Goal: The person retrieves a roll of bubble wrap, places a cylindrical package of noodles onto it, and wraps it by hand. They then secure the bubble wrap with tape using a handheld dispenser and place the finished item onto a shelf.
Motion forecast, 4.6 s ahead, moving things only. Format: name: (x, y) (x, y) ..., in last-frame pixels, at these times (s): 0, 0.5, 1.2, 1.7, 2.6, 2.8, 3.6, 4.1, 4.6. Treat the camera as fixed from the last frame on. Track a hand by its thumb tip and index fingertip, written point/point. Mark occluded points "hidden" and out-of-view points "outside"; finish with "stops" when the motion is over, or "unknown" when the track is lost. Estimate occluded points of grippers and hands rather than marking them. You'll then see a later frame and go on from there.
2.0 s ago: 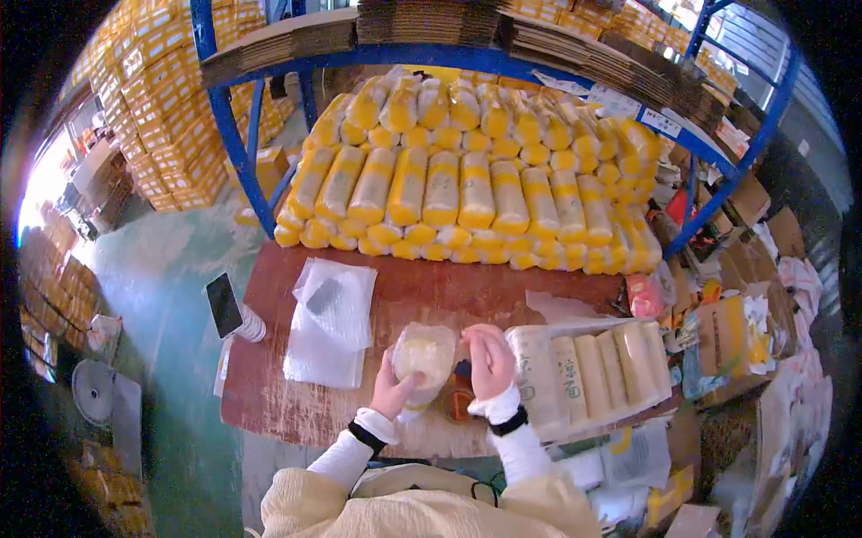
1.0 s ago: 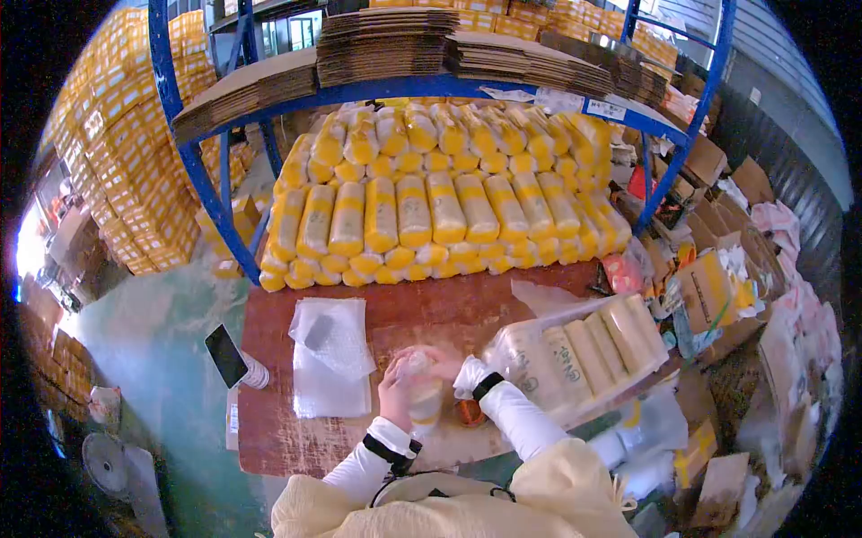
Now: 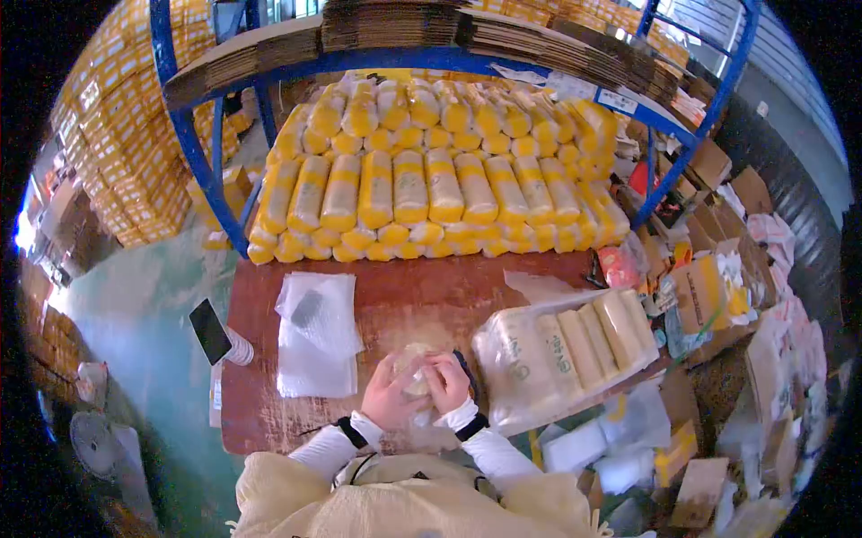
bubble-wrapped noodle package: (416, 381) (423, 374) (419, 374) (419, 373) (419, 371) (421, 371) (415, 374) (416, 363) (410, 365)
left hand: (424, 398)/(415, 360) (423, 392)/(432, 369) (417, 387)/(403, 346) (408, 384)/(417, 340) (409, 381)/(394, 358) (413, 379)/(403, 360) (408, 362)/(401, 327) (430, 379)/(395, 333) (416, 368)/(401, 342)
right hand: (425, 369)/(428, 368) (463, 392)/(471, 381) (459, 358)/(454, 338) (430, 373)/(420, 343) (450, 368)/(453, 359) (451, 378)/(453, 367) (434, 379)/(434, 372) (433, 359)/(447, 329) (429, 360)/(429, 351)

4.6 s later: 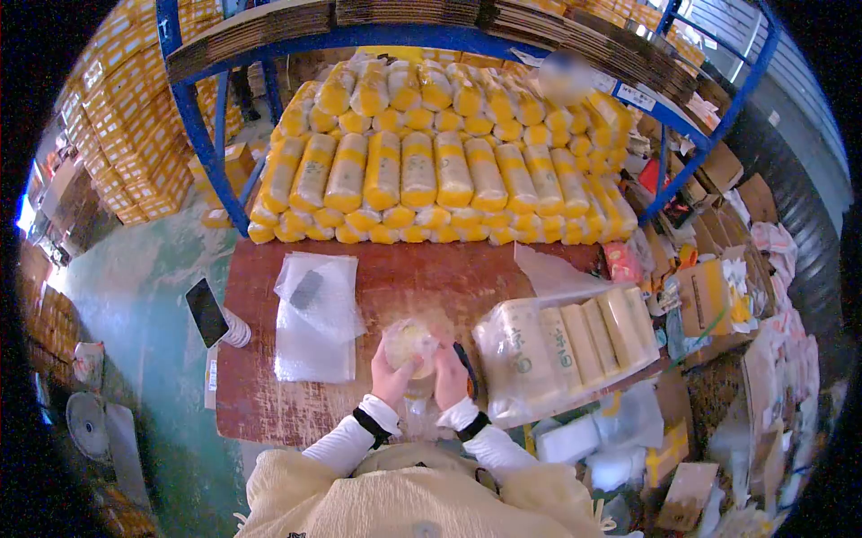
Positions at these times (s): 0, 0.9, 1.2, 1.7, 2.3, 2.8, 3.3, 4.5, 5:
bubble-wrapped noodle package: (412, 355) (420, 367) (418, 370) (432, 368) (431, 364) (421, 361) (422, 367) (421, 369) (417, 356)
blue and orange tape dispenser: (463, 366) (463, 366) (466, 371) (468, 375) (495, 333) (427, 359) (429, 370) (426, 373) (421, 348)
left hand: (419, 357)/(404, 330) (435, 365)/(436, 339) (400, 359)/(413, 345) (426, 367)/(430, 357) (442, 386)/(443, 369) (430, 393)/(431, 385) (431, 353)/(435, 338) (439, 355)/(454, 348) (433, 355)/(443, 340)
right hand: (433, 350)/(433, 341) (417, 366)/(418, 312) (419, 358)/(430, 354) (475, 379)/(489, 360) (507, 337)/(529, 319) (470, 394)/(475, 352) (447, 418)/(469, 381) (437, 428)/(470, 392) (425, 418)/(457, 384)

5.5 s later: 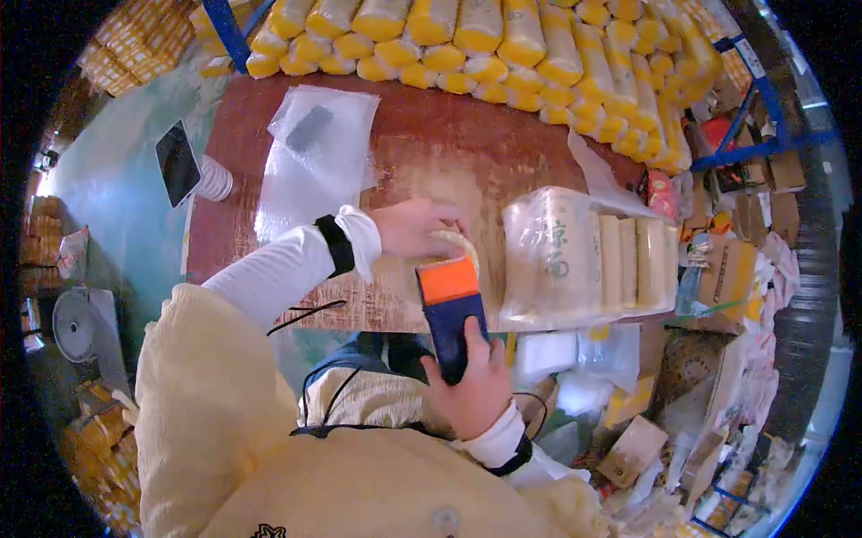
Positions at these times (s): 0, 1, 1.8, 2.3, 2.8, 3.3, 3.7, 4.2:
bubble-wrapped noodle package: (444, 256) (469, 236) (451, 211) (440, 197) (452, 210) (464, 208) (466, 218) (479, 226)
blue and orange tape dispenser: (453, 312) (486, 284) (497, 338) (498, 324) (468, 317) (482, 312) (474, 347) (470, 345)
left hand: (454, 249)/(462, 238) (465, 274)/(475, 231) (468, 226)/(464, 184) (450, 218)/(457, 165) (495, 206)/(492, 184) (481, 223)/(479, 157) (475, 244)/(454, 179) (496, 254)/(503, 202)
right hand: (431, 365)/(475, 318) (475, 314)/(516, 268) (498, 361)/(533, 324) (487, 360)/(524, 318) (459, 356)/(487, 316) (472, 344)/(495, 312) (461, 373)/(484, 350) (457, 375)/(482, 349)

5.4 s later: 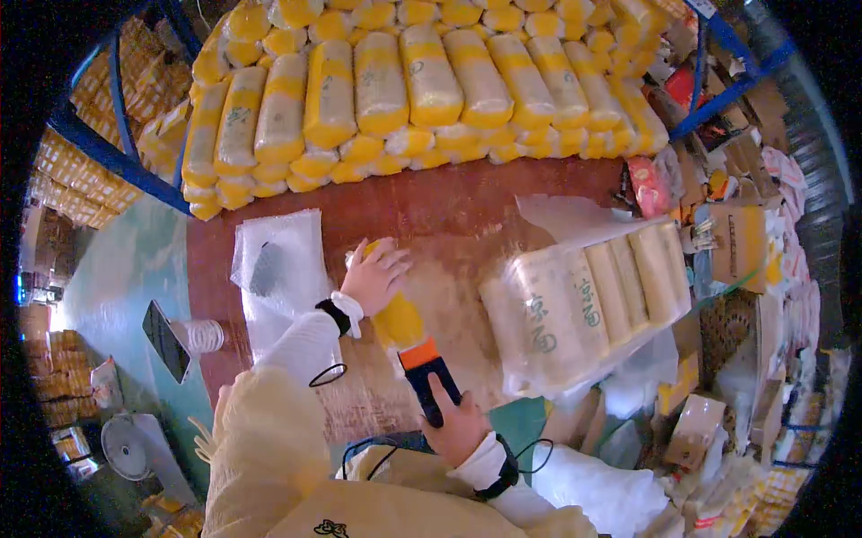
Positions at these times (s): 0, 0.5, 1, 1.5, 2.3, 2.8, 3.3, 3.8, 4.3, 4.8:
bubble-wrapped noodle package: (387, 303) (384, 310) (410, 330) (413, 405) (351, 402) (345, 390) (354, 379) (360, 418) (282, 440) (297, 428)
blue and orange tape dispenser: (430, 378) (439, 409) (503, 409) (456, 425) (432, 412) (425, 381) (457, 365) (424, 422) (332, 439) (383, 391)
left hand: (402, 279)/(409, 264) (403, 370)/(430, 351) (438, 376)/(467, 360) (438, 449)/(424, 384) (362, 439)/(352, 385) (308, 432)/(293, 392) (378, 395)/(372, 362) (366, 454)/(334, 413) (249, 441)/(248, 429) (275, 447)/(247, 434)
right hand: (422, 421)/(433, 376) (437, 441)/(448, 407) (517, 453)/(515, 418) (498, 477)/(460, 455) (464, 455)/(438, 434) (454, 404)/(406, 399) (484, 390)/(449, 376) (465, 453)/(416, 454) (353, 473)/(319, 459) (393, 429)/(374, 409)

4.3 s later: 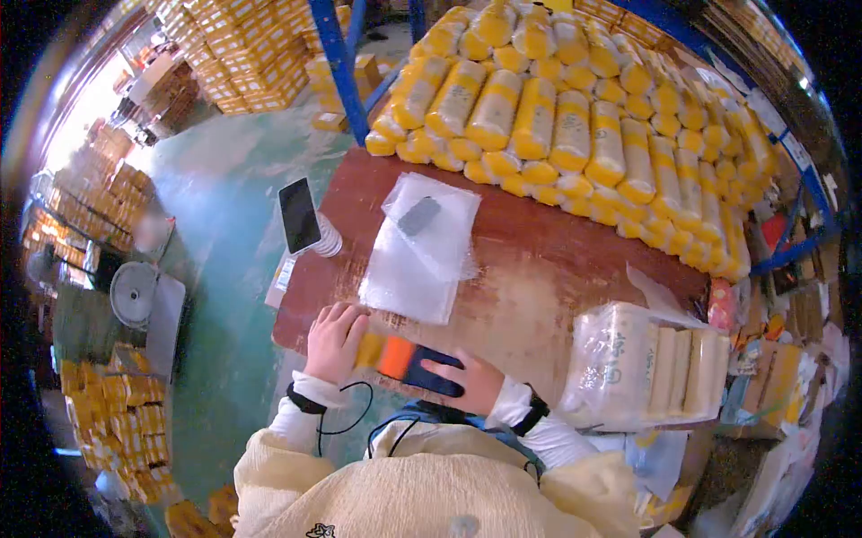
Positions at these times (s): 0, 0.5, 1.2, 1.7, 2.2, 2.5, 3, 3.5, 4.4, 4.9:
bubble-wrapped noodle package: (361, 350) (383, 348) (384, 357) (441, 340) (722, 314) (735, 244) (703, 202) stops
blue and orange tape dispenser: (419, 367) (470, 358) (520, 330) stops
cylindrical noodle package: (700, 375) (700, 375) (700, 375) (700, 375) (700, 375) (700, 375) (700, 375) (702, 365) (686, 369) (443, 343)
left hand: (362, 321)/(363, 313) (381, 339)/(359, 316) (371, 338)/(394, 328) (455, 332)/(449, 302) (653, 386)/(661, 368) (678, 353)/(676, 349) (662, 354)/(660, 348) (671, 385)/(667, 375) (513, 369)/(514, 358) (455, 335)/(442, 315)
right hand: (437, 396)/(424, 365) (479, 381)/(472, 359) (410, 322)/(384, 328) (466, 389)/(485, 346) (736, 370)/(753, 343) (757, 268)/(760, 256) (728, 275)/(727, 270) (695, 384)/(720, 366) (695, 380)/(689, 370) (538, 356)/(549, 339)

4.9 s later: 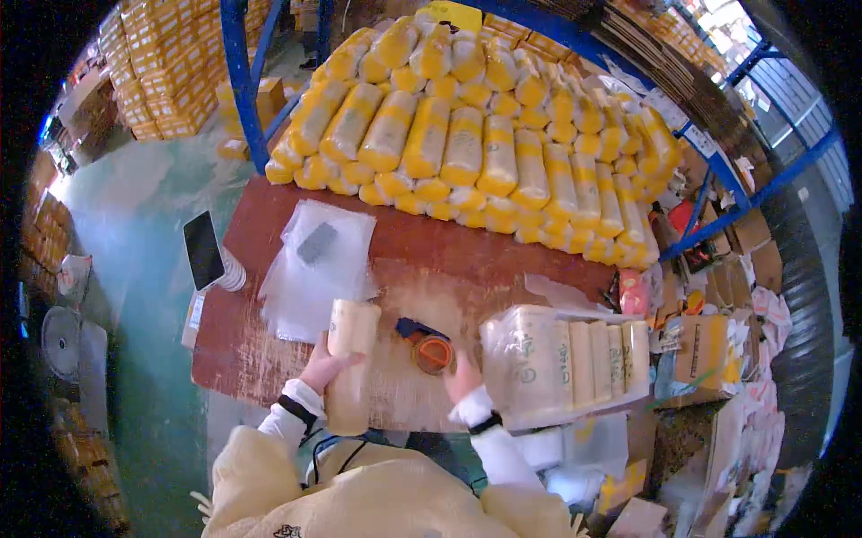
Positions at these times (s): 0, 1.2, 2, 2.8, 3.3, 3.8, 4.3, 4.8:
blue and orange tape dispenser: (427, 347) (458, 324) stops
cylindrical noodle package: (352, 366) (362, 373) (362, 373) (362, 373) (362, 373) (365, 368) (406, 405) (389, 403)
clear bubble wrap sheet: (319, 273) (316, 272) (315, 279) (309, 287) (382, 357) (304, 317) (349, 298) (368, 290)
small black weight: (317, 242) (317, 242) (337, 243) (318, 262) stops
left hand: (360, 356)/(346, 338) (289, 286)/(280, 271) (286, 305)/(281, 307) (265, 334)/(259, 325) (415, 437)/(396, 402) (254, 350)/(252, 353) (344, 333)/(338, 331) (356, 342)/(362, 344)
right hand: (447, 366)/(455, 349) (315, 329)/(320, 324) (324, 274)/(323, 257) (372, 327)/(343, 326) (410, 397)/(408, 401) (354, 389)/(390, 361) (425, 437)/(422, 403) (390, 439)/(412, 389)

